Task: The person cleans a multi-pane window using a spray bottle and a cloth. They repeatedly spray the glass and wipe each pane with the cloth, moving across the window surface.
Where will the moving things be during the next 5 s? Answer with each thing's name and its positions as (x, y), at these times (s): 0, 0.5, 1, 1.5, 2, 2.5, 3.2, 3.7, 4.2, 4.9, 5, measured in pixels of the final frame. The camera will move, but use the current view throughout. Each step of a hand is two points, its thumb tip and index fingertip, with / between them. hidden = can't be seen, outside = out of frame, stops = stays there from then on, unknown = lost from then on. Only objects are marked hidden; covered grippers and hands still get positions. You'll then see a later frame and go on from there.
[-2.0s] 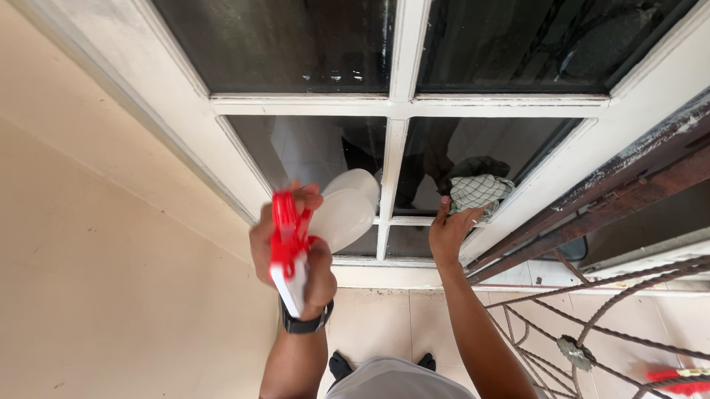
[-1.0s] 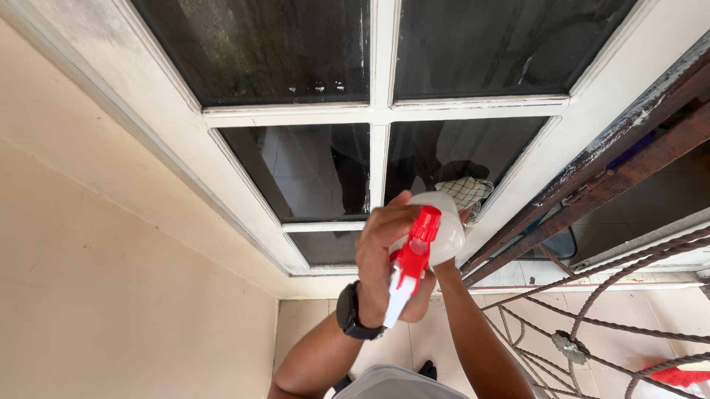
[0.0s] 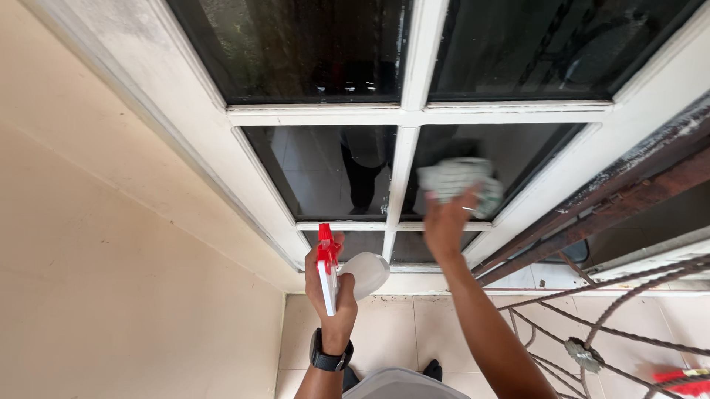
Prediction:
white spray bottle with red trigger: (349, 274) (355, 274) (368, 273) (374, 275) (368, 276) (371, 279) (365, 281) (356, 280) (349, 276) stops
green and white checked cloth: (459, 182) (469, 174) (477, 168) (480, 173) (487, 174) (468, 177) (484, 180) (419, 202) (433, 207) (414, 197) (407, 206)
left hand: (343, 279)/(329, 239) (349, 275)/(335, 235) (362, 274)/(349, 234) (366, 273)/(353, 233) (356, 273)/(343, 235) (360, 277)/(351, 238) (355, 278)/(341, 239) (345, 277)/(331, 239) (338, 271)/(325, 237) stops
right hand: (430, 195)/(466, 181) (459, 198)/(464, 195) (467, 197)/(475, 181) (446, 189)/(468, 171) (457, 187)/(465, 175) (439, 196)/(456, 182) (468, 195)/(501, 184) (418, 217)/(424, 200) (430, 224)/(430, 210) (420, 223)/(416, 215) (417, 235)/(412, 219)

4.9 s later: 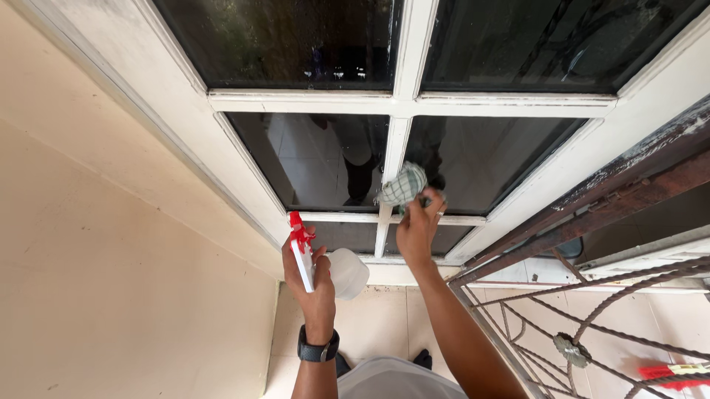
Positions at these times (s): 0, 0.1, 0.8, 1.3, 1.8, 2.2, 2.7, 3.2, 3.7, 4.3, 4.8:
white spray bottle with red trigger: (331, 268) (330, 267) (330, 271) (321, 271) (330, 265) (335, 264) (336, 264) (329, 269) (317, 270) (314, 267) (313, 258)
green and white checked cloth: (405, 186) (398, 196) (395, 214) (497, 182) (480, 181) (480, 206) (475, 207) (435, 184) (421, 206) (434, 180) (466, 161)
left hand: (321, 262)/(306, 227) (320, 261)/(305, 226) (321, 264)/(305, 228) (309, 265)/(292, 233) (318, 259)/(303, 226) (324, 258)/(310, 224) (325, 258)/(313, 224) (316, 263)/(301, 230) (305, 262)/(288, 228) (304, 257)/(287, 226) (312, 258)/(298, 223)
right hand: (410, 214)/(406, 205) (408, 226)/(403, 209) (402, 236)/(396, 220) (474, 207)/(506, 184) (451, 195)/(459, 191) (470, 206)/(490, 211) (456, 211)/(483, 210) (419, 194)/(441, 175) (396, 221)/(401, 217) (402, 196)/(413, 199) (428, 167)/(448, 180)

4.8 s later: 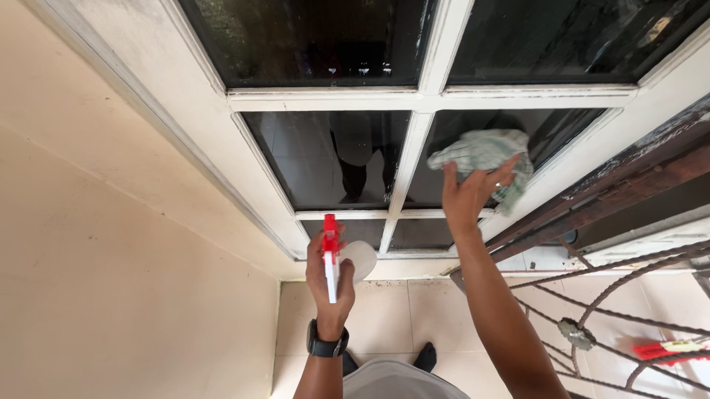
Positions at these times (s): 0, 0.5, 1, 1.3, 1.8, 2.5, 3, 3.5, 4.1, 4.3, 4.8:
white spray bottle with red trigger: (345, 262) (345, 251) (375, 254) (407, 264) (410, 282) (373, 271) (354, 272) (363, 275) (391, 290) (393, 291) (382, 302)
green and white checked cloth: (486, 157) (461, 187) (494, 197) (506, 172) (473, 197) (529, 161) (493, 183) (425, 216) (428, 279) (428, 281) (468, 274)
left hand: (343, 261)/(329, 227) (342, 253)/(338, 216) (369, 255)/(362, 217) (399, 262)/(390, 228) (400, 280)/(388, 248) (364, 268)/(352, 234) (345, 266)/(333, 232) (360, 266)/(349, 233) (399, 282)/(386, 250) (403, 287)/(390, 251) (384, 285)/(368, 256)
right hand: (448, 165)/(467, 176) (424, 201)/(455, 188) (466, 196)/(485, 200) (484, 193)/(510, 170) (463, 217)/(467, 182) (493, 164)/(523, 141) (491, 191)/(505, 170) (432, 210)/(425, 201) (441, 247)/(421, 244) (471, 284)/(430, 225) (474, 250)/(458, 248)

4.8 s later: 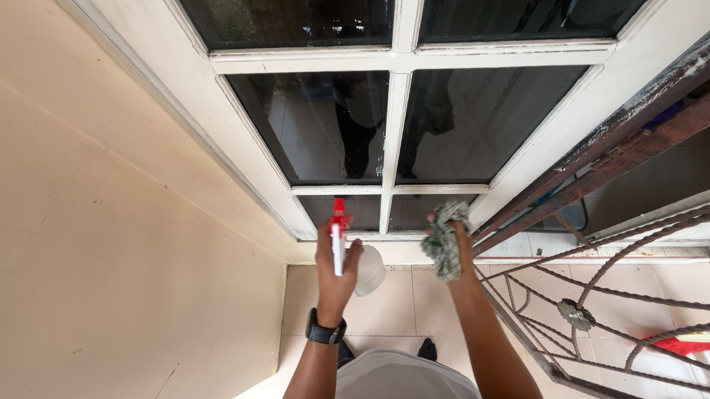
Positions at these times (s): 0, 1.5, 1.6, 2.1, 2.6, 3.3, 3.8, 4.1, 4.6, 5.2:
white spray bottle with red trigger: (355, 258) (327, 259) (327, 259) (329, 261) (315, 263) (337, 263) (312, 300) (298, 319) (286, 300) (350, 264)
green and white checked cloth: (446, 238) (459, 179) (450, 183) (451, 190) (425, 109) (442, 136) (481, 150) (492, 139) (438, 163) (489, 98)
left hand: (358, 243)/(341, 215) (325, 241)/(308, 219) (326, 240)/(305, 217) (326, 244)/(308, 220) (314, 249)/(297, 223) (339, 258)/(328, 227) (304, 307)/(299, 283) (292, 327)/(288, 297) (284, 307)/(274, 273) (340, 271)/(339, 230)
right hand: (452, 215)/(438, 214) (443, 195)/(470, 174) (436, 204)/(456, 176) (439, 208)/(466, 186) (413, 136)/(439, 94) (432, 156)/(443, 133) (464, 164)/(492, 139) (479, 148)/(517, 134) (428, 181)/(440, 159) (463, 124)/(482, 103)

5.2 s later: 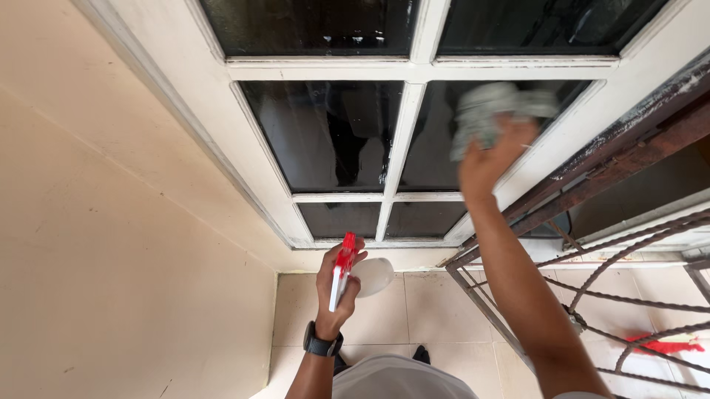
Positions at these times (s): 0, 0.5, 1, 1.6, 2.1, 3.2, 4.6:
white spray bottle with red trigger: (359, 275) (345, 281) (332, 267) (371, 281) (387, 285) (316, 281) (288, 293)
green and white checked cloth: (497, 113) (480, 159) (434, 174) (490, 171) (446, 212) (482, 139) (384, 134)
left hand: (349, 281)/(348, 241) (337, 285)/(334, 246) (328, 273)/(320, 235) (368, 285)/(371, 250) (381, 290)/(388, 253) (307, 289)/(294, 252) (283, 303)/(267, 270)
right hand: (470, 138)/(490, 118) (475, 176)/(489, 153) (439, 187)/(435, 169) (487, 186)/(500, 159) (457, 224)/(451, 202) (462, 158)/(486, 135) (384, 159)/(377, 135)

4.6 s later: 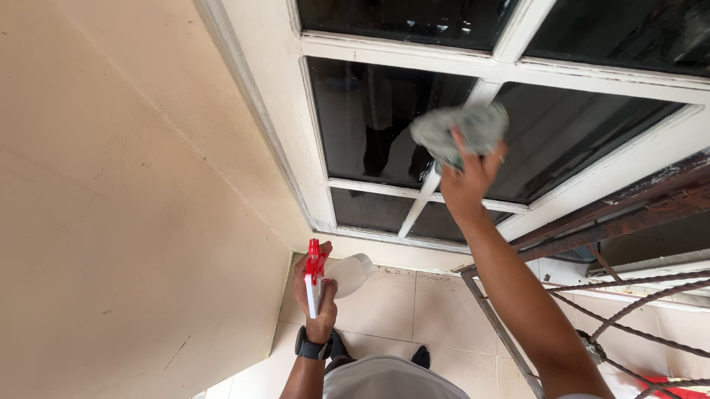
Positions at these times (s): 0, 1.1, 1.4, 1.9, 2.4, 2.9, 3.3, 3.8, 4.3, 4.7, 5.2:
white spray bottle with red trigger: (334, 276) (267, 260) (275, 257) (315, 273) (311, 272) (311, 270) (313, 270) (338, 267) (333, 287) (328, 293) (362, 294)
green and white checked cloth: (460, 131) (367, 159) (346, 91) (360, 121) (357, 174) (331, 99) (388, 190) (372, 148) (392, 144) (387, 190) (561, 140)
left hand: (328, 284)/(318, 250) (262, 268)/(244, 233) (267, 264)/(253, 227) (298, 266)/(296, 223) (295, 272)/(300, 230) (294, 273)/(294, 231) (286, 273)/(287, 228) (353, 270)/(332, 233) (340, 286)/(329, 252) (327, 290)/(320, 262) (360, 293)/(355, 261)
right hand: (452, 157)/(454, 131) (370, 179)/(345, 170) (330, 127)/(328, 102) (354, 155)/(348, 136) (357, 193)/(337, 185) (326, 135)/(321, 112) (394, 211)/(376, 200) (377, 178)/(364, 157) (384, 169)/(389, 144) (395, 216)/(387, 191) (504, 148)/(543, 132)

